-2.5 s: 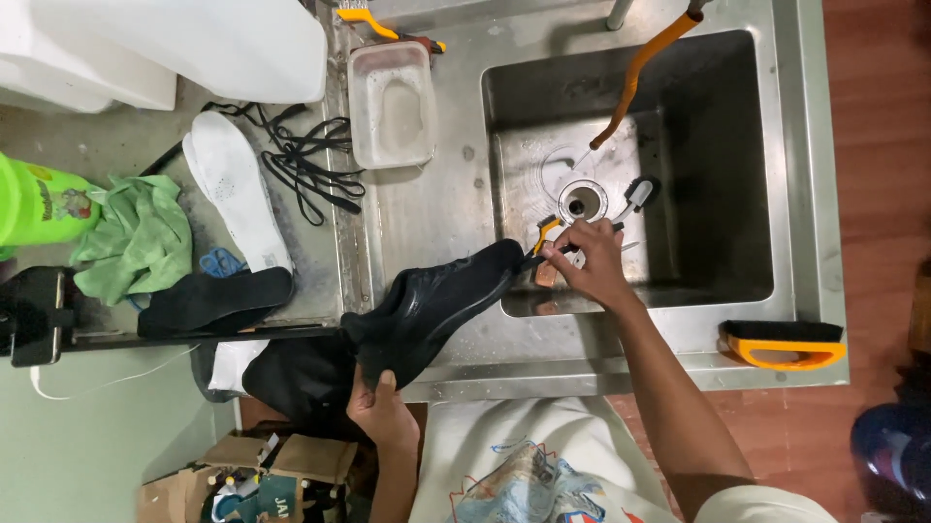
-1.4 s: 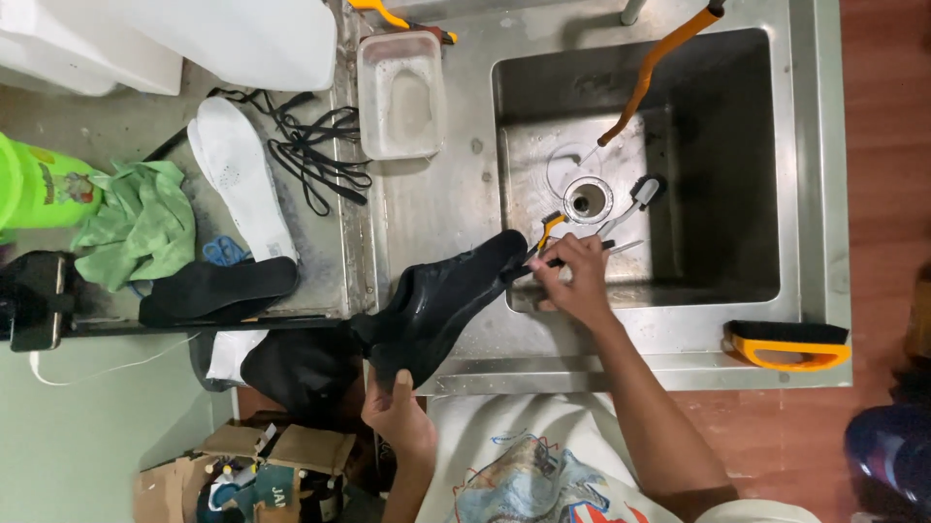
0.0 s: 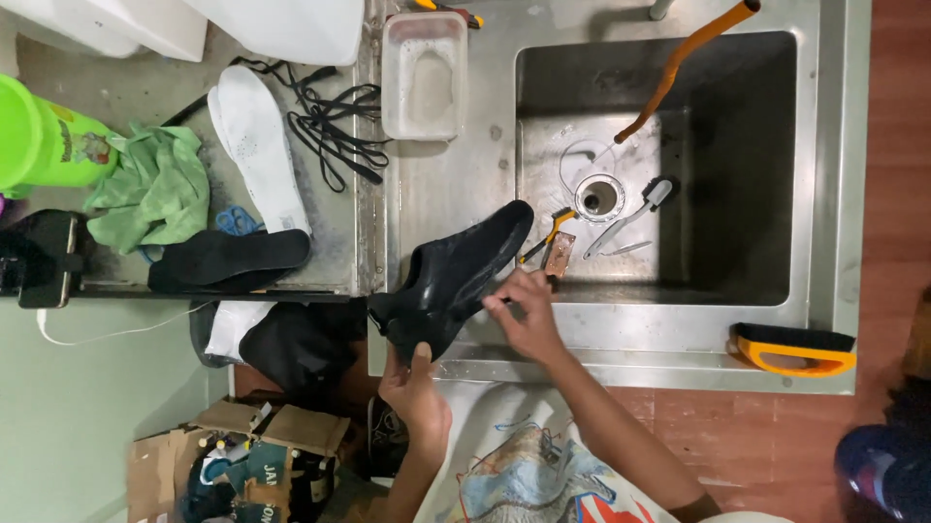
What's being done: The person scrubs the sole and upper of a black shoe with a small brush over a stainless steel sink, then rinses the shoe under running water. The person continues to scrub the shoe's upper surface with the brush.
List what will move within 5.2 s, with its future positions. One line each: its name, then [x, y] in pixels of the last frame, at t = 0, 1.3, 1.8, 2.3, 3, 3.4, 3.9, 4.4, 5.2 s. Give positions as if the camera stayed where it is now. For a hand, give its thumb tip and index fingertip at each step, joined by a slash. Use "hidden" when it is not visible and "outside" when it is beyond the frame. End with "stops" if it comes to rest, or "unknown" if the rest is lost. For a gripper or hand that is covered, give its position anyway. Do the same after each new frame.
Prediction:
black shoe: [451, 279] [460, 262] [459, 258] [455, 261] [447, 260] [449, 257] [440, 267] stops
small black brush: [509, 299] [497, 298] [502, 294] [508, 287] [495, 283] [506, 269] [534, 261] [522, 254] [536, 238]
left hand: [427, 351]/[404, 330] [438, 315]/[397, 300] [436, 322]/[396, 303] [433, 323]/[395, 305] [422, 317]/[389, 304] [418, 314]/[385, 303] [402, 322]/[380, 308] stops
right hand: [497, 293]/[504, 303] [473, 308]/[487, 307] [479, 291]/[488, 295] [494, 276]/[504, 282] [492, 276]/[492, 285] [487, 279]/[489, 284] [523, 243]/[522, 248] [510, 246]/[512, 253] [507, 233]/[513, 242]

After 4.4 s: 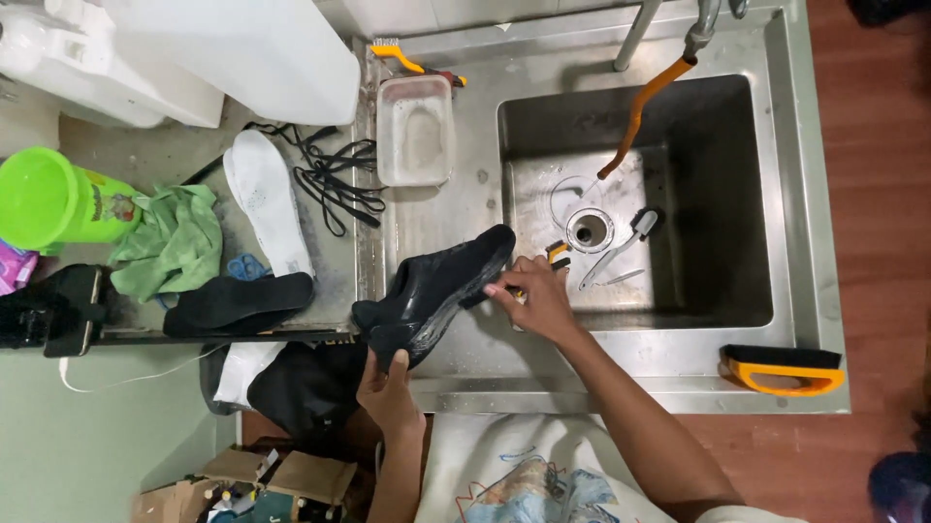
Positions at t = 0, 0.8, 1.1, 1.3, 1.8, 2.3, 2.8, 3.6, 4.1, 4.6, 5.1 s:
black shoe: [433, 293] [433, 295] [430, 291] [425, 291] [417, 280] [414, 283] [417, 286] [422, 290] [423, 292] [430, 290] [437, 293]
small black brush: [512, 285] [524, 269] [528, 265] [546, 248] [530, 247] [536, 244] [536, 244] [534, 253] [520, 276] [500, 296] [497, 299]
left hand: [402, 351]/[381, 338] [399, 347]/[378, 336] [391, 346]/[371, 333] [382, 344]/[368, 327] [391, 322]/[362, 311] [383, 322]/[358, 309] [383, 320]/[352, 308] [401, 335]/[365, 326] [412, 345]/[379, 337] [422, 352]/[371, 343] [435, 360]/[391, 339]
right hand: [499, 277]/[503, 284] [496, 266]/[503, 274] [504, 263]/[510, 273] [531, 242]/[536, 258] [518, 247]/[519, 258] [523, 236]/[530, 251] [524, 235]/[527, 249] [512, 256]/[516, 264] [492, 285]/[499, 288] [485, 292]/[490, 298] [486, 296]/[489, 306]

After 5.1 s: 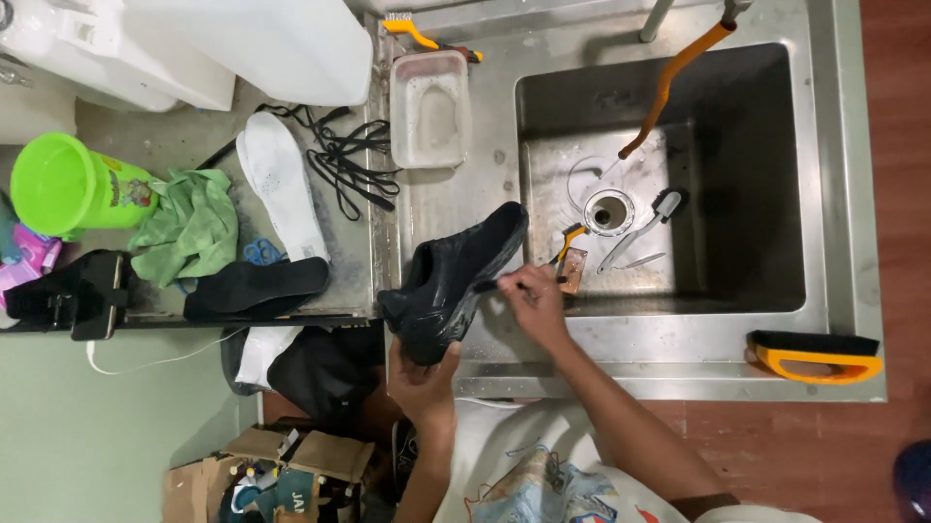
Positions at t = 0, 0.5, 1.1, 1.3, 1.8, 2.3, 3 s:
small black brush: [515, 283] [515, 292] [495, 323] [501, 308] [511, 289] [543, 251] [514, 272]
right hand: [504, 280]/[506, 290] [494, 299]/[498, 311] [482, 318]/[485, 324] [486, 307]/[491, 313] [491, 295]/[491, 306] [514, 257]/[516, 266] [495, 273]/[499, 280]

